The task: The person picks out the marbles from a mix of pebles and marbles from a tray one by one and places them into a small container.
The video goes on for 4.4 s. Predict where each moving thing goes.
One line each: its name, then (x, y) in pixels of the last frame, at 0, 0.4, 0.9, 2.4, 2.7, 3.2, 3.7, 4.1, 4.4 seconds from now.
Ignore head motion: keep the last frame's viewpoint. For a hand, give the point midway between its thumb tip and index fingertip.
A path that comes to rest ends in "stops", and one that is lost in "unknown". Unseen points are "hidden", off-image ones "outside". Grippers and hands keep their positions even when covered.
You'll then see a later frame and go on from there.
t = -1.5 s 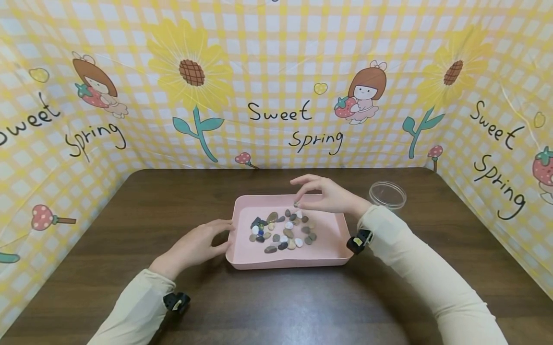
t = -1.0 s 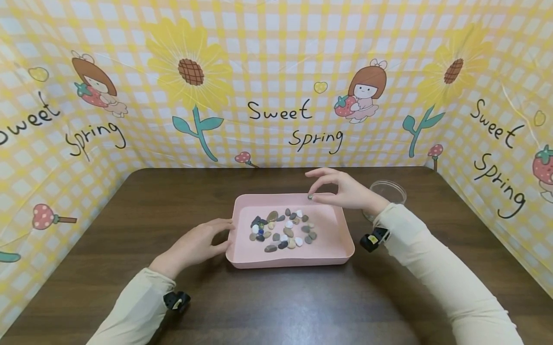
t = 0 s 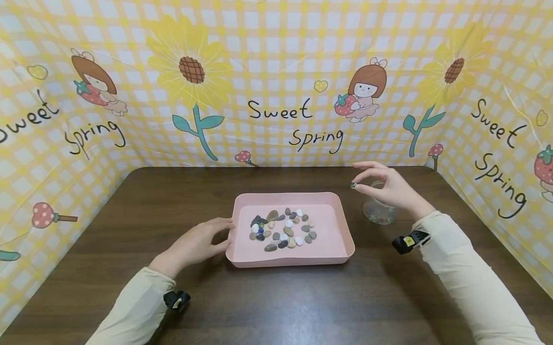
teal glass marble: (353, 187) (368, 184) (377, 185) hidden hidden hidden hidden hidden hidden
right hand: (344, 186) (359, 184) (369, 184) (350, 182) (330, 184) (300, 190) (273, 200) (261, 212) (256, 218)

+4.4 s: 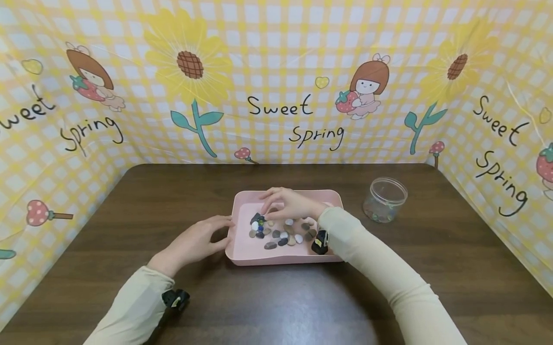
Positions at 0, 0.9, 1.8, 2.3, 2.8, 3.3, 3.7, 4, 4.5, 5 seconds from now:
blue glass marble: (260, 228) (259, 228) (263, 216) (268, 213) (278, 208) (286, 205) (290, 204) (298, 203) (308, 202) (322, 200)
right hand: (256, 216) (251, 227) (255, 214) (261, 212) (270, 207) (278, 205) (283, 204) (290, 204) (301, 202) (313, 200)

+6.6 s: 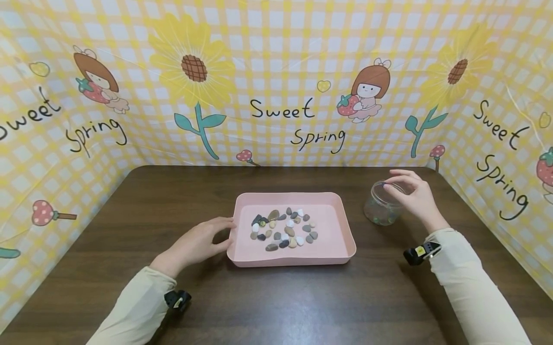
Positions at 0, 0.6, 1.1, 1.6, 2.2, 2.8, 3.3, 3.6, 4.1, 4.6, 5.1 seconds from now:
blue glass marble: (382, 186) (390, 186) (395, 185) (387, 217) stops
right hand: (375, 185) (380, 186) (385, 184) (366, 174) (320, 178) (285, 188) (265, 200) (258, 207) (254, 216) (254, 222) (255, 223)

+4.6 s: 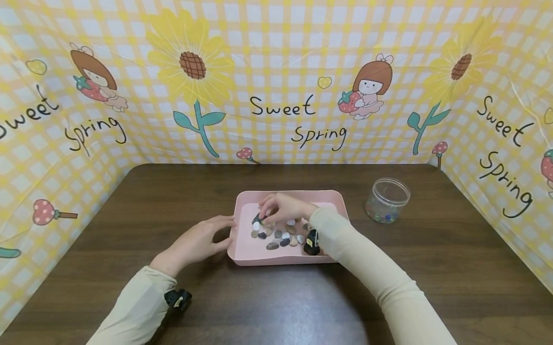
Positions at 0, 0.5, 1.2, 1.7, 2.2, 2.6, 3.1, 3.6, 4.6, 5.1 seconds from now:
yellow-green glass marble: (262, 221) (262, 222) (267, 212) (273, 207) (281, 204) (287, 202) (293, 199) (302, 197) (339, 188) (356, 183)
right hand: (254, 220) (256, 221) (259, 211) (267, 205) (273, 203) (280, 202) (285, 199) (295, 197) (331, 188) (348, 183)

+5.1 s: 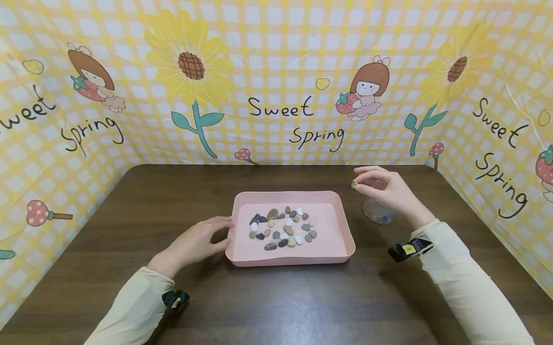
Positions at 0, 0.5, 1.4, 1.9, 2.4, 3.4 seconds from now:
yellow-green glass marble: (354, 184) (371, 177) (387, 173) (382, 180) (377, 185) (387, 211)
right hand: (346, 184) (363, 178) (377, 173) (374, 179) (368, 186) unknown

